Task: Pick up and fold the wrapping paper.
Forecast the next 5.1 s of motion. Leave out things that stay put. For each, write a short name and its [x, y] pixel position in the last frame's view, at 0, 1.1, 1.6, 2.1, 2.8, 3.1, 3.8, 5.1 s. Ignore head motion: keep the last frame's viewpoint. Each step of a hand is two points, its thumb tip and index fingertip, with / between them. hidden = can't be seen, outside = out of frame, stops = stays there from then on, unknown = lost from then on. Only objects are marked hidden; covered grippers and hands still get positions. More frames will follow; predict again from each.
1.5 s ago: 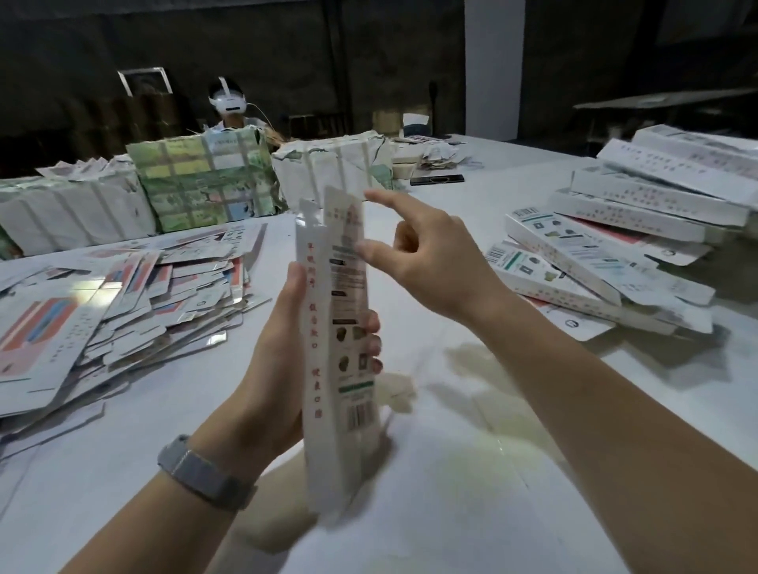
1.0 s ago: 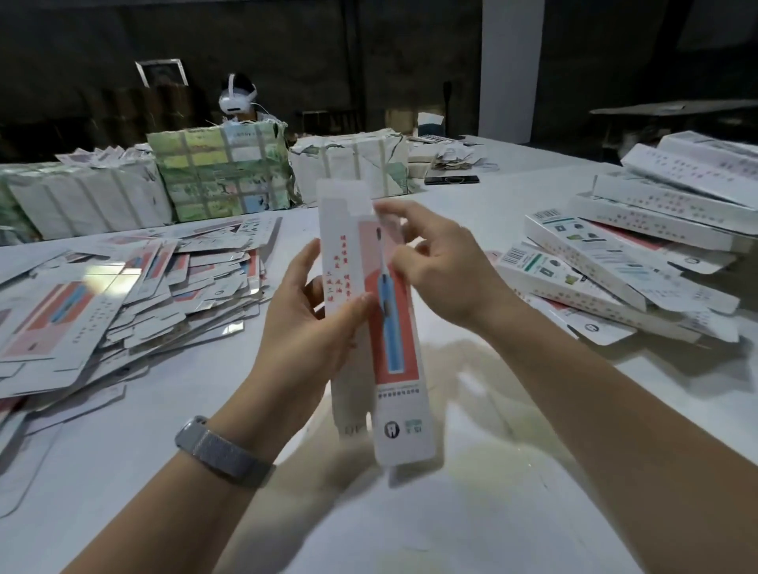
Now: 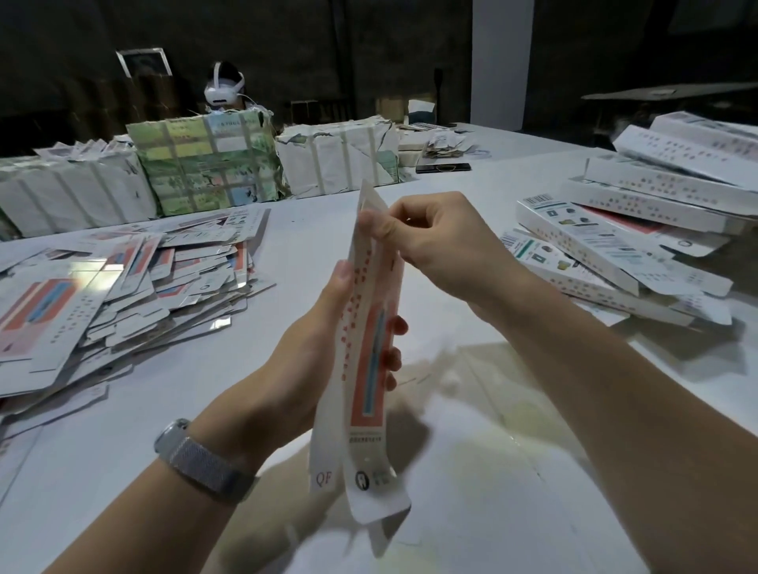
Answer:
white and red toothbrush carton: [365, 349] [379, 345] [343, 346] [336, 362] [352, 386] [353, 397] [339, 402] [408, 186]
left hand: [347, 265]/[404, 299] [388, 315]/[359, 208] [331, 285]/[308, 213] [323, 256]/[317, 223] [350, 263]/[321, 222] [358, 274]/[333, 223] [369, 279]/[363, 239] [300, 238]/[287, 205]
right hand: [355, 212]/[377, 249] [370, 203]/[400, 237] [353, 221]/[352, 190] [340, 237]/[327, 236] [362, 214]/[366, 238] [354, 249]/[356, 261] [369, 242]/[380, 257] [388, 226]/[392, 172]

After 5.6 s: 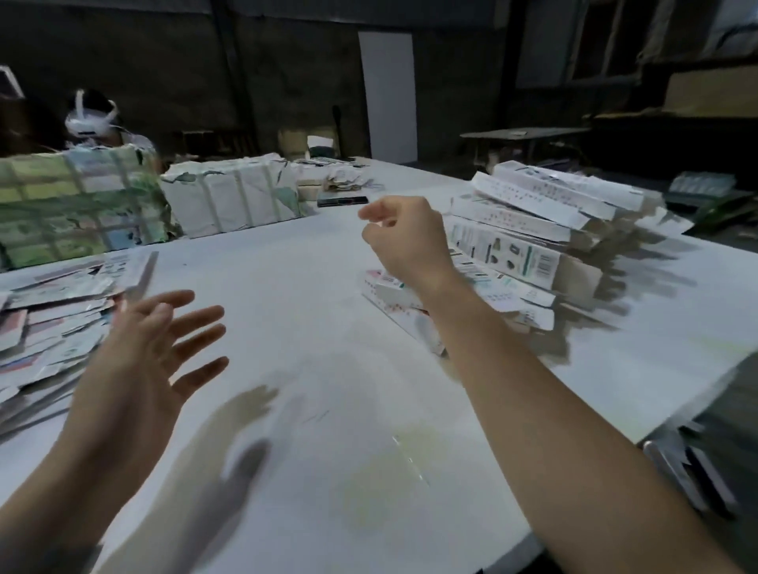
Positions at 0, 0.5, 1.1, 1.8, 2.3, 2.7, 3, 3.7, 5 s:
white and red toothbrush carton: [509, 254] [479, 258] stops
white and red toothbrush carton: outside outside outside [166, 358] [184, 400] [209, 406] [215, 410] [211, 393] [220, 433]
left hand: [168, 308]/[198, 298] [13, 407]/outside outside [207, 381]/[218, 288] [167, 307]/[266, 319] [212, 319]/[290, 339] [225, 319]/[299, 344] [206, 313]/[249, 308] [204, 310]/[213, 276]
right hand: [370, 228]/[359, 216] [209, 326]/[179, 328] [195, 334]/[168, 345] [228, 290]/[234, 220] [237, 277]/[236, 250] [239, 265]/[279, 280] [261, 265]/[298, 286] [240, 275]/[249, 225] [247, 304]/[246, 256]

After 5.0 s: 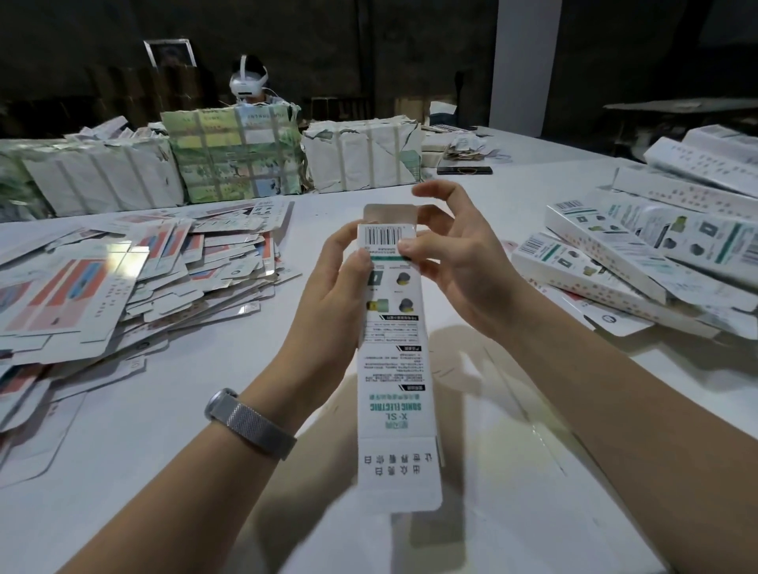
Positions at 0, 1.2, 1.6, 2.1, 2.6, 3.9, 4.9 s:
white and red toothbrush carton: [396, 355] [391, 369] [391, 380] [382, 369] [412, 286] [650, 237] [650, 237]
white and red toothbrush carton: [77, 296] [77, 296] [77, 296] [77, 296] [77, 296] [77, 296] [405, 282]
left hand: [365, 246]/[374, 217] [383, 261]/[394, 215] [393, 269]/[403, 222] [370, 255]/[378, 232] [350, 237]/[331, 223] [175, 322]/[153, 270] [375, 334]/[385, 258]
right hand: [403, 248]/[407, 201] [415, 225]/[432, 250] [412, 235]/[434, 255] [411, 210]/[384, 240] [370, 289]/[367, 201] [323, 346]/[329, 361] [408, 230]/[434, 170]

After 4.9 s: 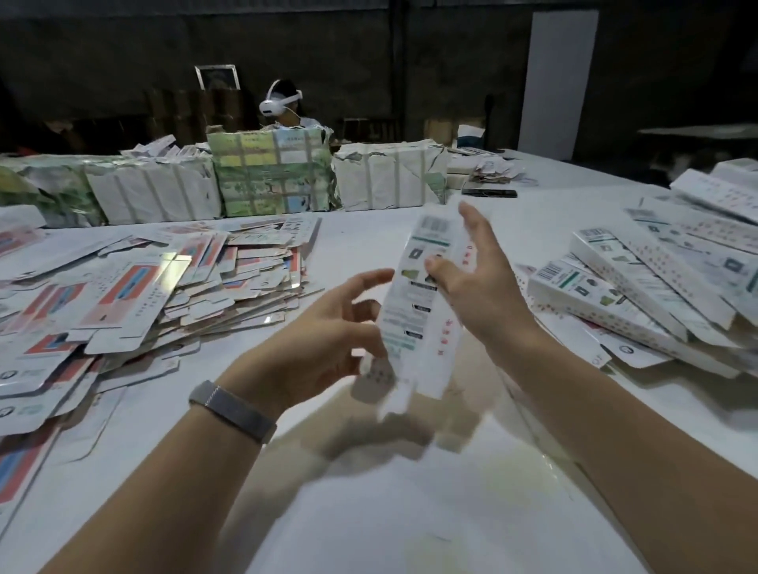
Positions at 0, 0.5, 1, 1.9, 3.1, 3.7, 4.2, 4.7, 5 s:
white and red toothbrush carton: [420, 302] [383, 343] [391, 332] [382, 354] [405, 358] [402, 370] [403, 375] [405, 390] [407, 387]
left hand: [390, 349]/[404, 278] [381, 258]/[421, 267] [398, 281]/[412, 258] [378, 265]/[422, 270] [385, 262]/[388, 229] [387, 268]/[400, 250] [396, 275]/[392, 246] [407, 281]/[414, 248] [409, 279]/[410, 243]
right hand: [427, 252]/[455, 197] [397, 258]/[412, 198] [406, 258]/[399, 226] [411, 261]/[402, 235] [416, 251]/[420, 208] [422, 251]/[420, 230] [423, 255]/[433, 217] [418, 256]/[416, 248] [417, 261]/[415, 254]

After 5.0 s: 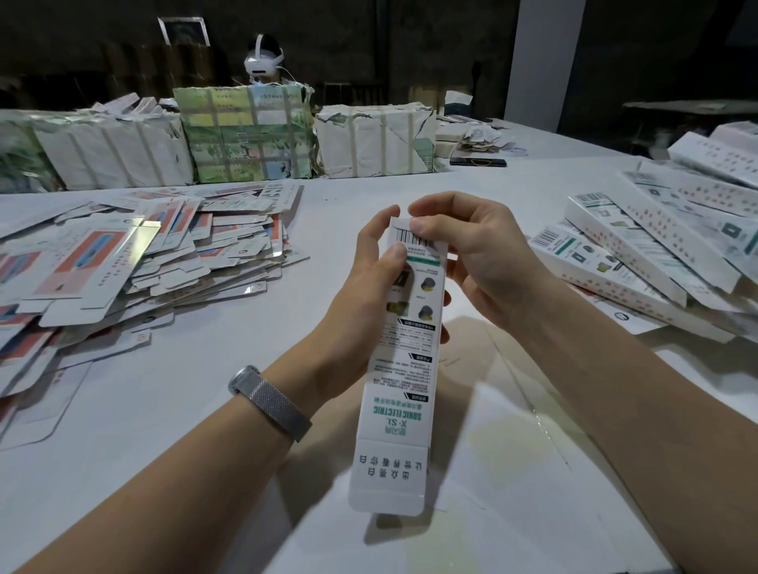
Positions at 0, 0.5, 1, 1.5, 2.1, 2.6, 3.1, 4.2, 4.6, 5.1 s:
white and red toothbrush carton: [402, 357] [409, 357] [394, 351] [386, 350] [407, 283] [588, 145] outside hidden hidden [733, 205]
white and red toothbrush carton: [92, 262] [92, 262] [92, 262] [92, 262] [92, 262] [92, 262] [92, 262] [92, 262] [82, 262] [379, 252]
left hand: [402, 243]/[403, 204] [411, 242]/[404, 187] [400, 236]/[404, 198] [388, 230]/[398, 203] [359, 206]/[359, 157] [386, 231]/[372, 169] [380, 236]/[403, 203] [169, 286]/[149, 235] [178, 269]/[178, 217] [357, 294]/[397, 226]
right hand: [410, 224]/[409, 215] [427, 208]/[427, 188] [432, 195]/[412, 216] [434, 184]/[405, 209] [378, 222]/[388, 161] [553, 175]/[544, 122] [615, 202]/[604, 179] [379, 237]/[348, 265] [388, 228]/[353, 257] [412, 214]/[409, 194]

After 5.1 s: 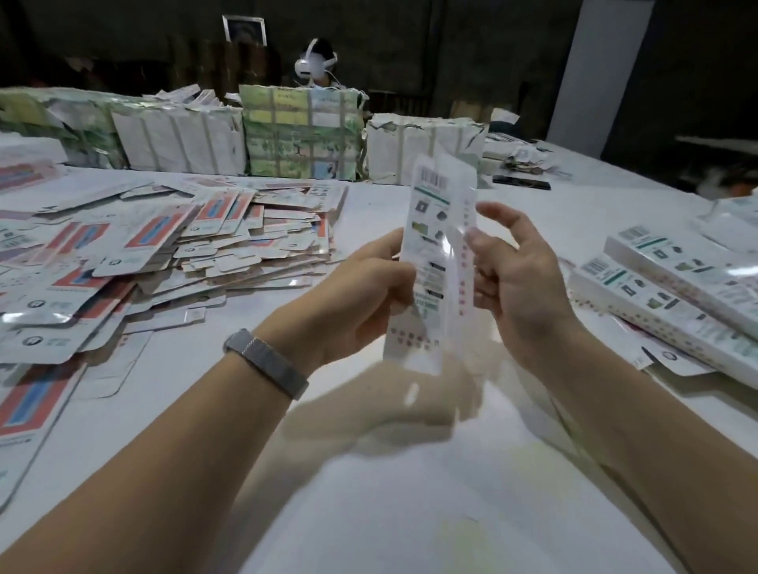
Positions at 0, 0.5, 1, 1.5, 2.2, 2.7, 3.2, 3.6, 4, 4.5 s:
white and red toothbrush carton: [432, 260] [423, 298] [425, 313] [429, 317] [455, 343] [472, 331] [483, 335] [482, 349] [461, 360] [452, 371]
left hand: [409, 299]/[457, 238] [408, 218]/[477, 246] [421, 226]/[483, 266] [435, 235]/[488, 275] [465, 257]/[486, 287] [473, 260]/[456, 227] [481, 270]/[437, 186] [469, 273]/[458, 223] [469, 265]/[461, 209] [482, 275]/[473, 214]
right hand: [471, 228]/[470, 208] [441, 258]/[469, 189] [474, 228]/[471, 235] [476, 234]/[481, 197] [511, 213]/[533, 207] [489, 225]/[507, 180] [495, 220]/[506, 173] [491, 229]/[499, 205] [502, 239]/[528, 207] [490, 229]/[487, 208]

